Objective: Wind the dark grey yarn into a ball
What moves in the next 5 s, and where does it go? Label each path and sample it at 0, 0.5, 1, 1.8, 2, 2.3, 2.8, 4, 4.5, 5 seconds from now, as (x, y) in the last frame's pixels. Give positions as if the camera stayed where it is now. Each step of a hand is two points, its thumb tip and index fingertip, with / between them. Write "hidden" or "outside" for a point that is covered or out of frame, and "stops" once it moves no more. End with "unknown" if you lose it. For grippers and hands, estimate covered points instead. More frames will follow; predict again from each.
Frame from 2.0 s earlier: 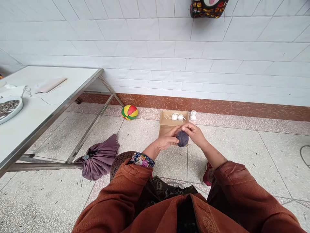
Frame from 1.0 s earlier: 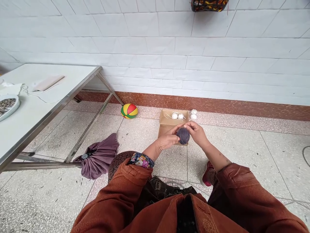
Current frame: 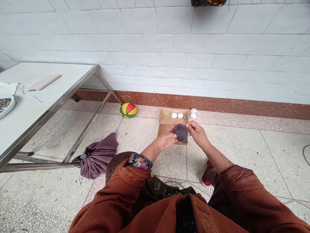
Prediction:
dark grey yarn ball: (181, 133) (172, 125) (184, 135) (178, 130) (182, 135) (180, 130) (174, 127) (172, 126) (178, 135) (177, 131)
left hand: (178, 136)/(183, 123) (175, 128)/(173, 121) (180, 138)/(185, 124) (177, 134)/(180, 124) (179, 138)/(185, 127) (178, 134)/(182, 125) (178, 130)/(175, 122) (174, 125)/(171, 123) (179, 133)/(180, 130) (173, 131)/(181, 127)
right hand: (185, 125)/(186, 129) (179, 134)/(179, 137) (185, 125)/(185, 128) (182, 130)/(180, 132) (184, 126)/(184, 128) (184, 126)/(183, 129) (180, 133)/(179, 135) (180, 131)/(179, 134) (181, 130)/(182, 133) (182, 128)/(181, 131)

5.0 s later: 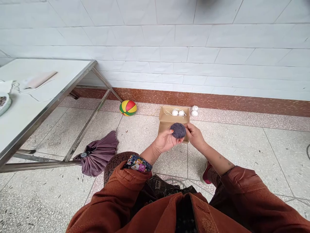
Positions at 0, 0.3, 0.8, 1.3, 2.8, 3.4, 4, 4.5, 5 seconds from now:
dark grey yarn ball: (178, 131) (175, 125) (183, 134) (175, 127) (180, 136) (174, 131) (175, 127) (181, 134) (179, 127)
left hand: (174, 131)/(182, 127) (176, 127)/(175, 122) (182, 135)/(183, 125) (178, 127)/(175, 122) (178, 138)/(179, 129) (178, 134)/(175, 126) (175, 128)/(174, 124) (184, 136)/(180, 123) (178, 131)/(179, 123)
right hand: (183, 128)/(182, 130) (181, 133)/(179, 135) (186, 125)/(186, 129) (180, 133)/(180, 136) (181, 127)/(182, 131) (179, 129)/(178, 131) (183, 131)/(182, 134) (184, 127)/(183, 129) (183, 129)/(182, 132)

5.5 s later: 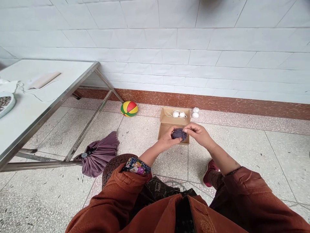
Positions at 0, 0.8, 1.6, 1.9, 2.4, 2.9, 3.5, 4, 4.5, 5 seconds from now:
dark grey yarn ball: (179, 135) (175, 130) (175, 129) (179, 138) (174, 129) (179, 138) (179, 133) (173, 130) (177, 134) (172, 131)
left hand: (182, 139)/(181, 130) (178, 133)/(177, 126) (176, 130)/(176, 126) (180, 139)/(182, 128) (173, 129)/(175, 124) (179, 135)/(182, 133) (176, 135)/(181, 127) (176, 131)/(174, 126) (174, 134)/(178, 125) (176, 134)/(174, 127)
right hand: (184, 131)/(183, 133) (179, 139)/(178, 140) (180, 137)/(179, 139) (181, 130)/(180, 132) (178, 137)/(177, 138) (180, 130)/(181, 132) (183, 133)/(178, 132) (179, 137)/(175, 138) (180, 130)/(178, 132) (177, 138)/(175, 140)

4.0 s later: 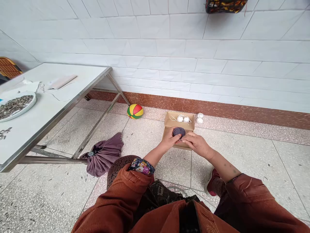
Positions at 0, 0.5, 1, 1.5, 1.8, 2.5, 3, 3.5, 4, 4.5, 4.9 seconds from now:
dark grey yarn ball: (179, 133) (183, 137) (178, 135) (179, 135) (175, 135) (178, 147) (176, 149) (186, 156) (192, 151) (184, 155) (183, 167)
left hand: (182, 135)/(180, 129) (180, 136)/(184, 129) (181, 137)/(180, 130) (175, 135)/(180, 131) (178, 135)/(176, 131) (175, 145)/(181, 140) (171, 149)/(176, 146) (186, 152)/(185, 144) (189, 154)/(194, 145) (189, 163)/(187, 144) (188, 177)/(185, 159)
right hand: (184, 141)/(180, 141) (185, 133)/(183, 135) (183, 142)/(181, 143) (185, 137)/(185, 139) (181, 147)/(180, 147) (184, 144)/(184, 148) (179, 157)/(180, 159) (189, 151)/(188, 153) (193, 153)/(192, 154) (192, 167)/(190, 169) (187, 165)/(184, 164)

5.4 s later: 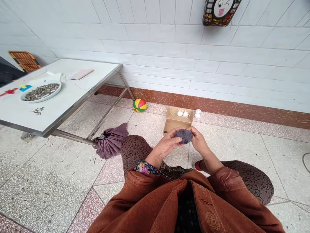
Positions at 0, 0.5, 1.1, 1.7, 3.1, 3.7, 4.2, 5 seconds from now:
dark grey yarn ball: (184, 137) (176, 133) (177, 132) (184, 143) (185, 146) (176, 137) (184, 145) (175, 140)
left hand: (183, 139)/(183, 131) (180, 139)/(178, 127) (178, 136)/(178, 129) (183, 150)/(186, 134) (184, 145)/(186, 137) (180, 142)/(176, 130) (181, 149)/(184, 135) (179, 146)/(175, 130)
right hand: (186, 132)/(186, 134) (182, 140)/(180, 141) (182, 139)/(182, 141) (186, 133)/(185, 136) (183, 135)/(184, 137) (180, 147)/(178, 149) (185, 136)/(185, 139) (180, 145)/(179, 146)

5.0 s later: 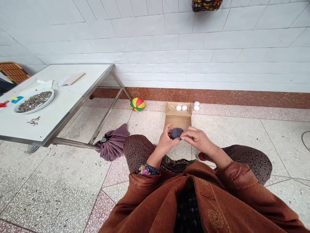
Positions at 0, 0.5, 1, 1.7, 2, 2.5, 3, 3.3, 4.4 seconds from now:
dark grey yarn ball: (176, 134) (180, 133) (178, 135) (181, 136) (173, 131) (181, 138) (174, 131) (182, 138) (180, 137)
left hand: (180, 139)/(175, 124) (180, 135)/(179, 128) (181, 142)/(178, 127) (179, 139)/(181, 127) (177, 136)/(174, 125) (181, 144)/(180, 128) (178, 136)/(174, 125) (182, 144)/(180, 127) (183, 143)/(177, 125)
right hand: (182, 137)/(180, 139) (183, 135)/(184, 139) (181, 132)/(180, 133) (181, 130)/(181, 133) (178, 142)/(178, 145) (181, 128)/(181, 131) (179, 141)/(178, 143) (181, 126)/(181, 128) (180, 132)/(180, 135)

